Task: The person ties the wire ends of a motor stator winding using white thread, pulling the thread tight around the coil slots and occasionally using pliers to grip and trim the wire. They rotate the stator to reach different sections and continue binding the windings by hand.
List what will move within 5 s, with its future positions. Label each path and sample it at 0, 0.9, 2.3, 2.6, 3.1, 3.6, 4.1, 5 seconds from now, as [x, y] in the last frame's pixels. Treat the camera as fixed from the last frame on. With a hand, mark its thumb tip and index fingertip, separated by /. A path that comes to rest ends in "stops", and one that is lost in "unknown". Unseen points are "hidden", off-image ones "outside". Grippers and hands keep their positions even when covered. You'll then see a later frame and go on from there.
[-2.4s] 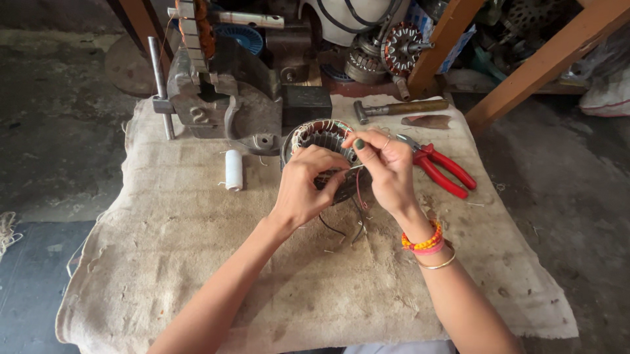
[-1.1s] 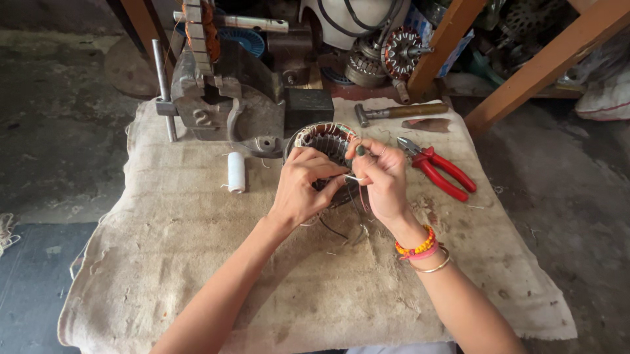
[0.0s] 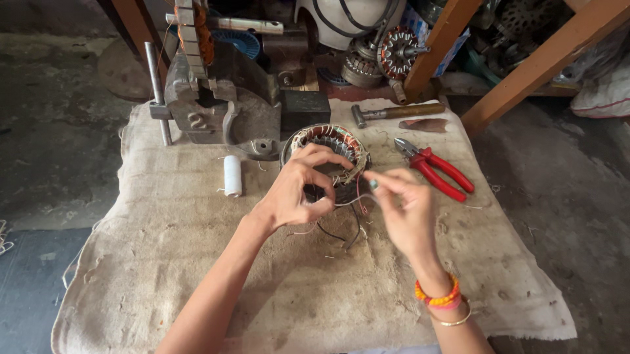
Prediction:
white binding thread with wire needle: [354, 200] [352, 212] [348, 199] [348, 198] [345, 197] [347, 201] [347, 199] [342, 190]
left hand: [324, 208]/[329, 206] [332, 197]/[343, 179] [349, 204]/[350, 186] [351, 203]/[350, 187] [340, 211]/[350, 154] [338, 171]/[341, 172] [335, 172]/[342, 171] [338, 163]/[347, 164]
right hand: [376, 185]/[368, 171] [372, 206]/[369, 199] [358, 206]/[361, 205] [357, 210]/[361, 213] [359, 211]/[358, 201] [366, 209]/[358, 196] [367, 217]/[357, 197] [349, 217]/[346, 196]

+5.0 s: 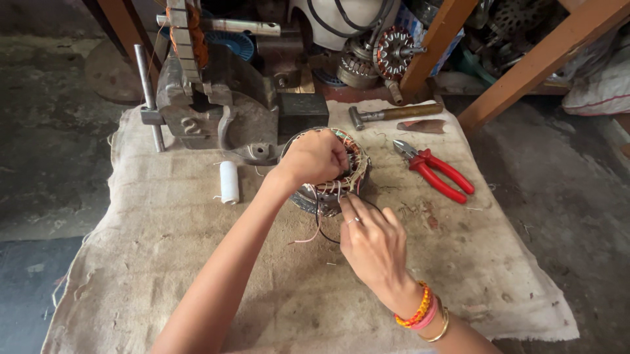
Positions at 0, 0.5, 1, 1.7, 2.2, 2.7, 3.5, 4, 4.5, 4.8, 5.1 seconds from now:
white binding thread with wire needle: [340, 193] [351, 211] [350, 168] [375, 151] [382, 158] [386, 149] [386, 189] [365, 182] [380, 182] [383, 184] [385, 173]
left hand: [335, 165]/[344, 166] [326, 146]/[323, 136] [321, 121]/[314, 109] [347, 168]/[354, 164] [351, 172]/[358, 173] [346, 169]/[358, 164] [353, 192]/[350, 165] [349, 201]/[341, 162] [351, 197]/[344, 159] [364, 200]/[342, 159] [355, 189]/[346, 157]
right hand: [348, 220]/[345, 199] [360, 154]/[350, 141] [363, 139]/[353, 140] [411, 119]/[398, 118] [425, 119]/[408, 120] [438, 106]/[424, 98] [432, 175]/[418, 168] [386, 191]/[378, 182] [410, 179]/[404, 174] [413, 177]/[409, 172] [419, 154]/[415, 149]

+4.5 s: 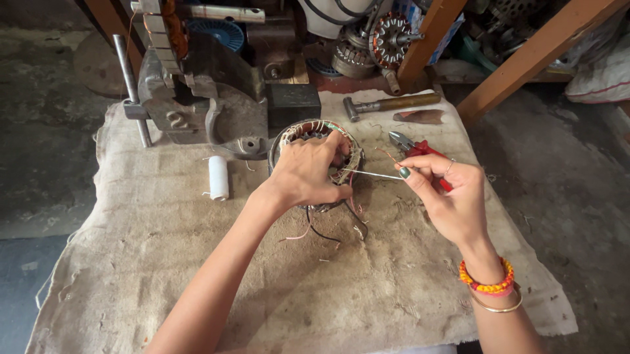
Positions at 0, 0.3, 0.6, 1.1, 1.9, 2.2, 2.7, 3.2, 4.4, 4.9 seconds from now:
white binding thread with wire needle: [376, 175] [379, 177] [382, 166] [384, 168] [367, 173] [371, 176] [370, 174] [365, 175] [361, 168] [366, 173]
left hand: [347, 191]/[339, 152] [360, 194]/[338, 151] [350, 183]/[341, 149] [350, 186]/[346, 155] [345, 186]/[338, 165] [347, 187]/[337, 167] [345, 184]/[338, 166] [368, 190]/[376, 162] [348, 156]/[347, 149] [345, 163]/[357, 152]
right hand: [407, 172]/[401, 166] [410, 170]/[406, 164] [417, 146]/[412, 140] [418, 150]/[412, 145] [401, 187]/[396, 182] [402, 192]/[394, 187] [375, 187]/[369, 182] [388, 189]/[385, 183] [380, 169]/[370, 159] [385, 166]/[378, 157]

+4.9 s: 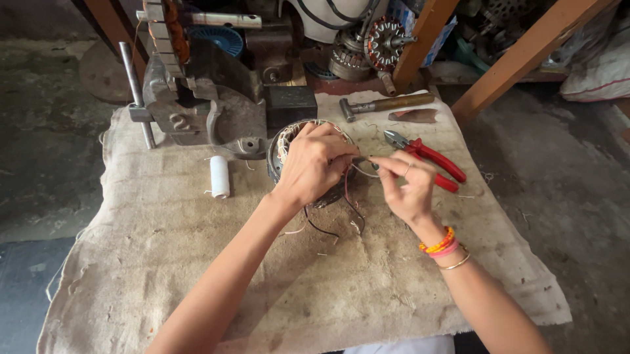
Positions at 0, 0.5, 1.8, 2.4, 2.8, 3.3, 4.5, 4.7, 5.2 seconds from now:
white binding thread with wire needle: [363, 172] [364, 174] [350, 167] stops
left hand: [343, 163]/[354, 151] [349, 161]/[356, 153] [335, 148]/[333, 152] [334, 158]/[337, 155] [329, 161]/[338, 153] stops
right hand: [382, 165]/[375, 157] [379, 165]/[374, 158] [365, 179]/[360, 177] [365, 179]/[362, 175] [364, 182]/[358, 178] [371, 177]/[365, 174] [369, 182]/[356, 176] [373, 186]/[352, 176] [358, 178]/[355, 171]

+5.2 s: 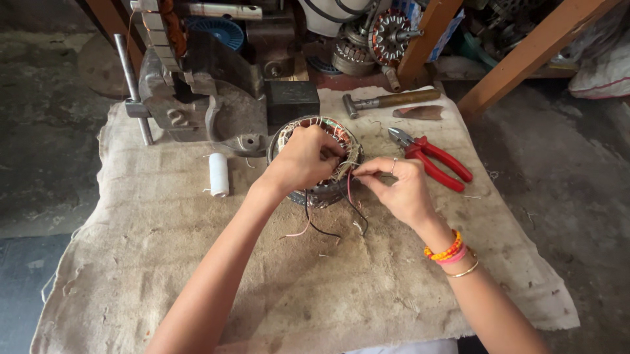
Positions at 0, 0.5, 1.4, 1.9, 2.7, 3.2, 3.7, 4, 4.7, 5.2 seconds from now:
white binding thread with wire needle: [350, 164] [363, 171] [360, 151] [357, 163] [352, 159] [347, 159] [346, 157] [352, 169] [350, 180] [350, 180]
left hand: [330, 159]/[342, 151] [326, 153]/[339, 142] [348, 142]/[353, 130] [352, 174]/[356, 165] [301, 161]/[281, 128] [289, 156]/[265, 128] [291, 157]/[266, 129] [298, 169]/[270, 139] [286, 175]/[265, 154] [282, 172]/[270, 153]
right hand: [361, 176]/[358, 169] [374, 156]/[372, 148] [384, 129]/[370, 143] [384, 136]/[383, 159] [376, 137]/[371, 143] [369, 129]/[363, 134] [372, 139]/[365, 143] [374, 144]/[367, 149] [388, 163]/[393, 153] [347, 139]/[335, 148]

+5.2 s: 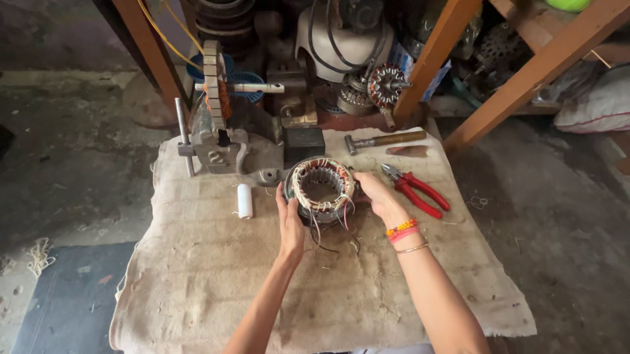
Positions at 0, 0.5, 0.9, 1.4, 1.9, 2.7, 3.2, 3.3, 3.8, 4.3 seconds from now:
red-handled pliers: [411, 187] [411, 187] [411, 187] [411, 187] [411, 187] [414, 195] [374, 234] [373, 242] [369, 245] [367, 246]
white binding thread with wire needle: [351, 206] [351, 206] [351, 206] [321, 217] [319, 219] [323, 218] [325, 217] stops
left hand: [292, 196]/[282, 179] [300, 167]/[310, 158] [281, 158]/[295, 156] [325, 226]/[319, 227] [317, 234]/[321, 235] [321, 243]/[324, 239] [323, 244]/[326, 241] [325, 244]/[328, 241] [324, 246]/[329, 243] [324, 246]/[327, 248]
right hand: [349, 168]/[339, 175] [352, 200]/[337, 203] [334, 236]/[346, 216] [331, 249]/[356, 211] [330, 250]/[330, 229] [416, 204]/[425, 192] [382, 239]/[372, 233] [384, 245]/[371, 234] [387, 253]/[370, 220] [387, 253]/[371, 225]

